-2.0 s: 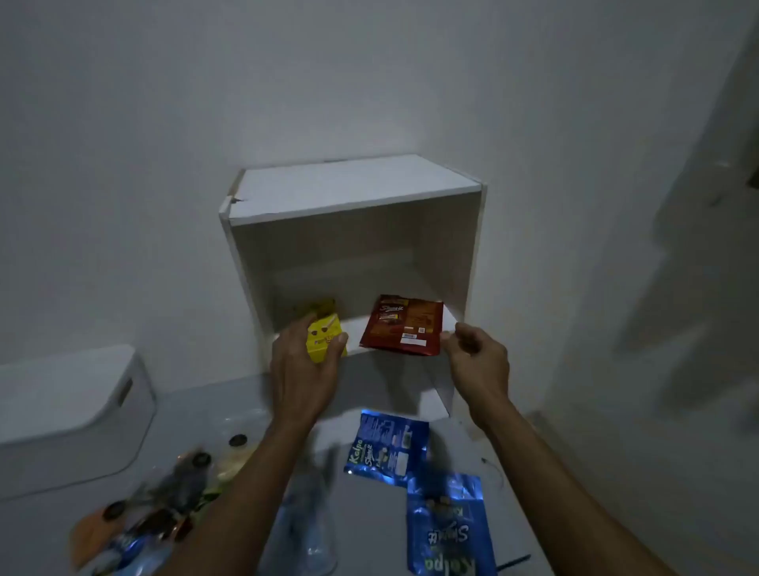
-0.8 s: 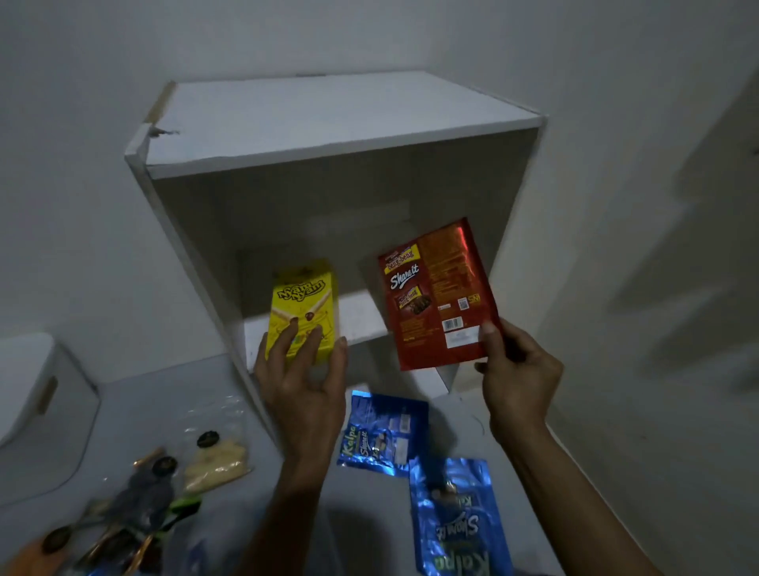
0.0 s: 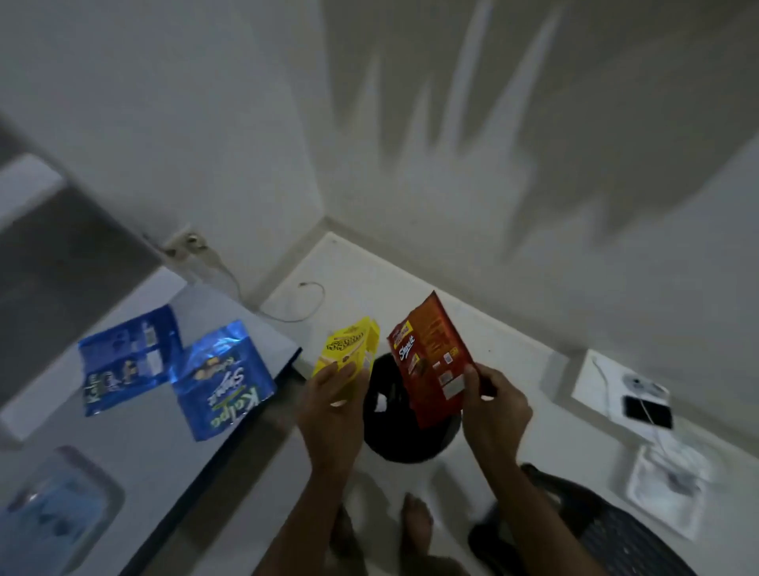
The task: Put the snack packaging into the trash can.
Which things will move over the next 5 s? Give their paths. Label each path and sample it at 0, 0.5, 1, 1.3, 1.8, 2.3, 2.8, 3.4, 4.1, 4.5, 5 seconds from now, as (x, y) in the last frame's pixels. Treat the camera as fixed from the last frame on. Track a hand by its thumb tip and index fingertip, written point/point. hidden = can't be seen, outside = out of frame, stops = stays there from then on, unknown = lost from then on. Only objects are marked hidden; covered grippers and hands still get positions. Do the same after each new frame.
yellow snack box: (347, 356) (379, 399) (400, 410) stops
red snack pouch: (431, 360) (428, 410) (418, 398) stops
blue Kalpa snack pouch: (128, 359) (128, 359) (128, 359) (128, 359) (128, 359) (128, 359) (154, 359) (167, 362) (180, 313) (340, 337) (388, 374)
blue Kalpa snack pouch: (222, 380) (222, 380) (222, 380) (222, 380) (222, 380) (222, 380) (239, 384) (253, 387) (309, 361) (419, 378) (449, 411)
left hand: (364, 376)/(357, 362) (399, 394)/(390, 392) (402, 382)/(387, 369) (351, 382)/(331, 368) (115, 496)/(100, 482) (87, 425)/(74, 426) (122, 374)/(90, 402) (98, 383)/(96, 394) (94, 369)/(97, 366) (280, 357)/(277, 352) (385, 363)/(383, 367)
right hand: (473, 370)/(470, 365) (446, 401)/(437, 410) (438, 380)/(447, 376) (415, 372)/(423, 359) (245, 409)/(254, 392) (195, 365)/(220, 342) (207, 346)/(238, 323) (214, 334)/(230, 330) (273, 342)/(277, 349) (437, 368)/(437, 368) (479, 373)/(477, 373)

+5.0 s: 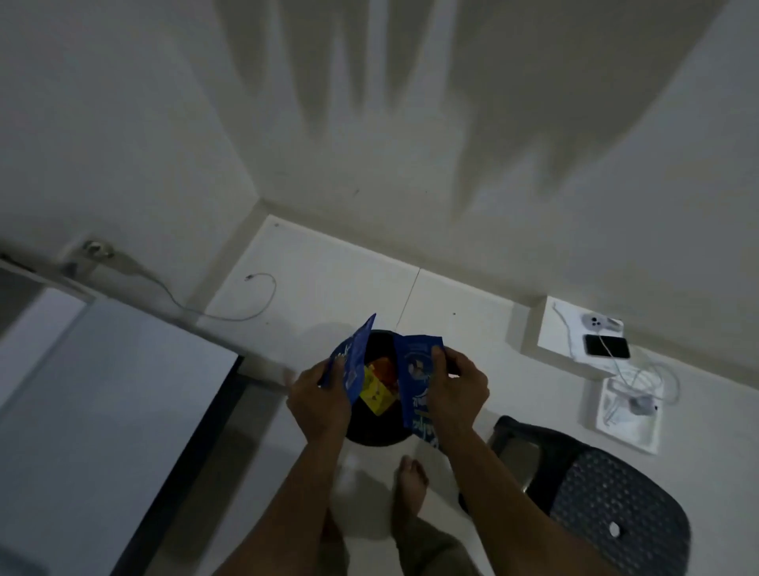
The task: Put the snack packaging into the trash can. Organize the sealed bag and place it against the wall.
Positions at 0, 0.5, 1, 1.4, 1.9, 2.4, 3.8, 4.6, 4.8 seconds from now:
blue Kalpa snack pouch: (352, 360) (365, 357) (367, 390) (367, 390) hidden hidden hidden hidden hidden
blue Kalpa snack pouch: (420, 386) (407, 378) (378, 387) (378, 387) (378, 387) (378, 387) (378, 387) hidden hidden
left hand: (336, 357)/(336, 361) (361, 351)/(358, 353) (344, 353)/(329, 349) (209, 485)/(191, 477) outside outside outside unknown
right hand: (441, 349)/(439, 350) (415, 348)/(420, 349) (397, 347)/(411, 341) (297, 439)/(299, 424) outside outside outside unknown

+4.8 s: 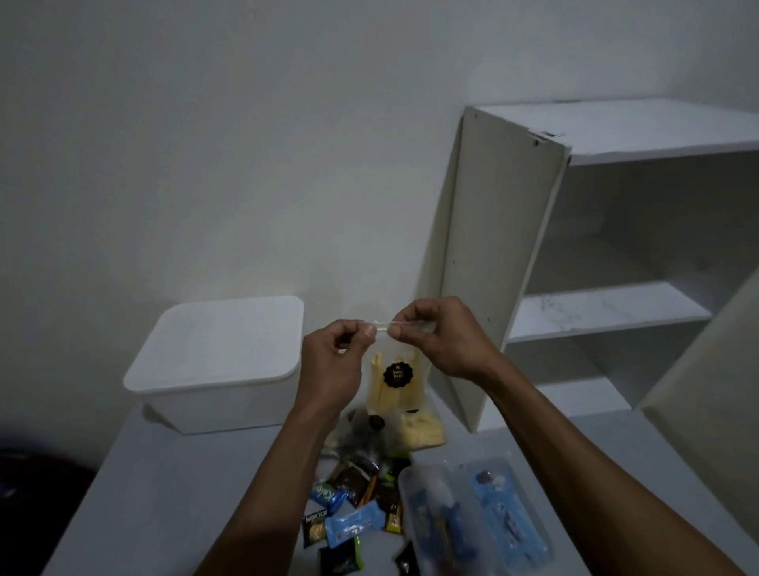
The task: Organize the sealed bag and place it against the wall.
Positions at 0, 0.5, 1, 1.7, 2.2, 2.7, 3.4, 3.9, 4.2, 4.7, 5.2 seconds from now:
clear zip bag of pale yellow sticks: (396, 373) (385, 355) (378, 358) (376, 370) (374, 363) (374, 360) (371, 362) (369, 368) (371, 363) (367, 359) (366, 369)
left hand: (368, 327)/(373, 331) (361, 311)/(366, 315) (354, 316)/(360, 320) (350, 325)/(356, 331) (345, 321)/(351, 327) (341, 317)/(345, 321) (354, 317)/(357, 320) (358, 317)/(360, 319) (353, 312)/(359, 334) (348, 322)/(360, 346) (352, 326)/(365, 346)
right hand: (390, 325)/(393, 328) (371, 306)/(374, 314) (364, 312)/(368, 319) (375, 321)/(379, 330) (384, 315)/(390, 324) (391, 312)/(404, 319) (382, 312)/(390, 322) (374, 324)/(378, 333) (366, 328)/(369, 339) (365, 325)/(365, 340) (366, 331)/(368, 349)

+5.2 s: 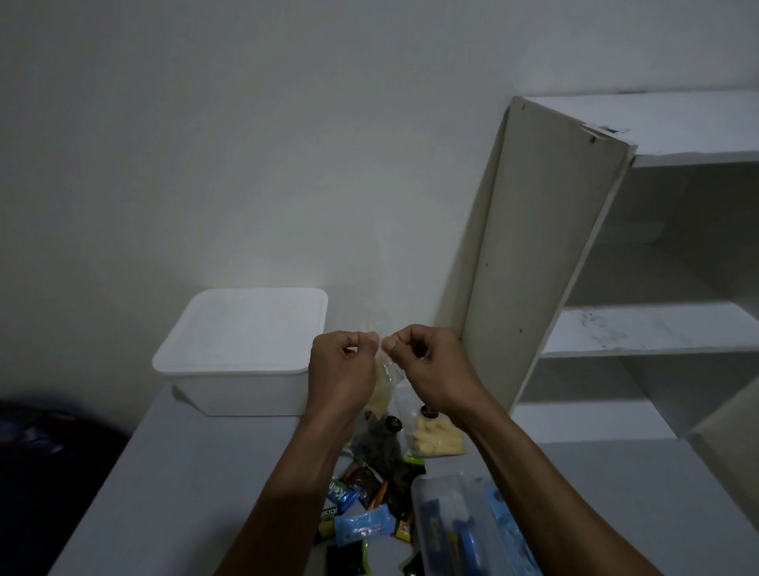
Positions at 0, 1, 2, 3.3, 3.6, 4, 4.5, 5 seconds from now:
clear zip bag of pale yellow sticks: (383, 378) (371, 368) (372, 379) (372, 325) stops
left hand: (372, 330)/(383, 353) (352, 333)/(358, 338) (351, 343)/(351, 340) (355, 312)/(349, 310) (361, 316)/(359, 314) (317, 413)/(314, 414) (315, 463)/(299, 447) (308, 468)/(297, 463)
right hand: (386, 336)/(387, 356) (396, 352)/(391, 367) (408, 349)/(408, 355) (387, 308)/(390, 310) (392, 321)/(398, 319) (368, 419)/(362, 414) (341, 441)/(353, 416) (335, 443)/(337, 438)

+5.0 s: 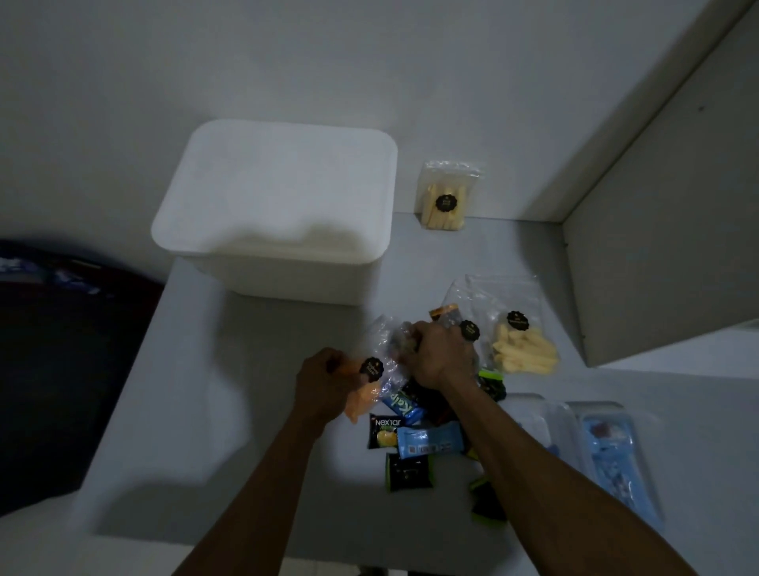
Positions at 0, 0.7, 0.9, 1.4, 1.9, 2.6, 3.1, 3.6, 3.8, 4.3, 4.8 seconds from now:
clear zip bag of orange snacks: (370, 375) (398, 397) (425, 416) (565, 367) (646, 312) (673, 301) (629, 319) (602, 312) (605, 295) (618, 287) (637, 286)
left hand: (368, 379)/(354, 371) (366, 345)/(362, 344) (378, 305)/(382, 302) (494, 217)/(502, 232) (585, 128)/(596, 151) (605, 118)/(612, 136) (578, 146)/(593, 161) (529, 150)/(546, 159) (523, 145)/(539, 156) (529, 129)/(539, 142) (536, 130)/(551, 145)
right hand: (399, 352)/(403, 347) (437, 314)/(437, 321) (484, 298)/(483, 306) (611, 231)/(611, 216) (649, 122)/(637, 136) (680, 116)/(674, 138) (673, 148)/(659, 173) (664, 151)/(663, 183) (667, 139)/(664, 168) (716, 133)/(703, 167) outside/(723, 162)

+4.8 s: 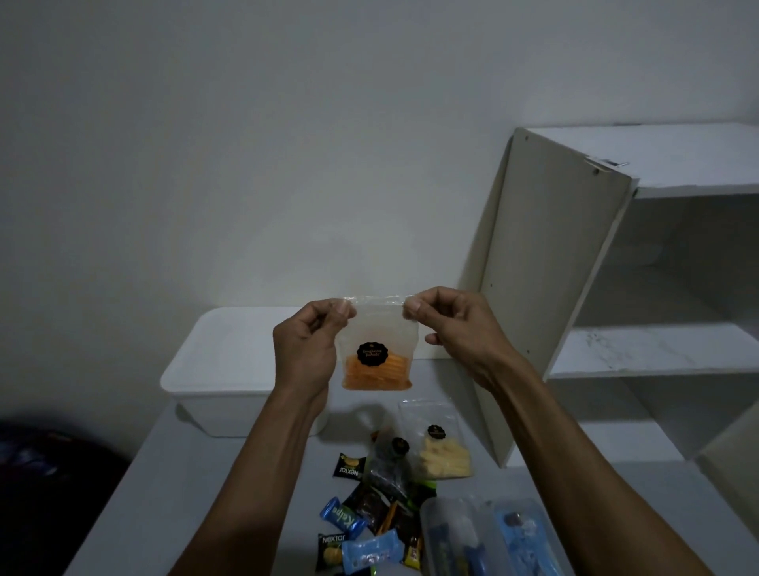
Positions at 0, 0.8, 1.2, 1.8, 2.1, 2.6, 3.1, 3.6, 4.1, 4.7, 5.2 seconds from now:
clear zip bag of orange snacks: (377, 349) (376, 366) (362, 376) (357, 386) (358, 392) (355, 394) (393, 397) (427, 346) stops
left hand: (346, 304)/(351, 308) (354, 317)/(365, 337) (353, 327)/(363, 350) (350, 346)/(360, 367) (330, 331)/(326, 317) (321, 347)/(325, 348) (365, 360)/(364, 357) (409, 327)/(409, 326) (415, 325)/(412, 326) (409, 380)/(397, 390) (406, 406)/(405, 417)
right hand: (408, 298)/(406, 310) (373, 324)/(376, 342) (371, 335)/(373, 357) (369, 351)/(371, 370) (377, 356)/(380, 371) (387, 363)/(387, 372) (424, 363)/(422, 370) (448, 327)/(447, 333) (448, 332)/(449, 329) (447, 394)/(454, 388) (444, 412)/(451, 405)

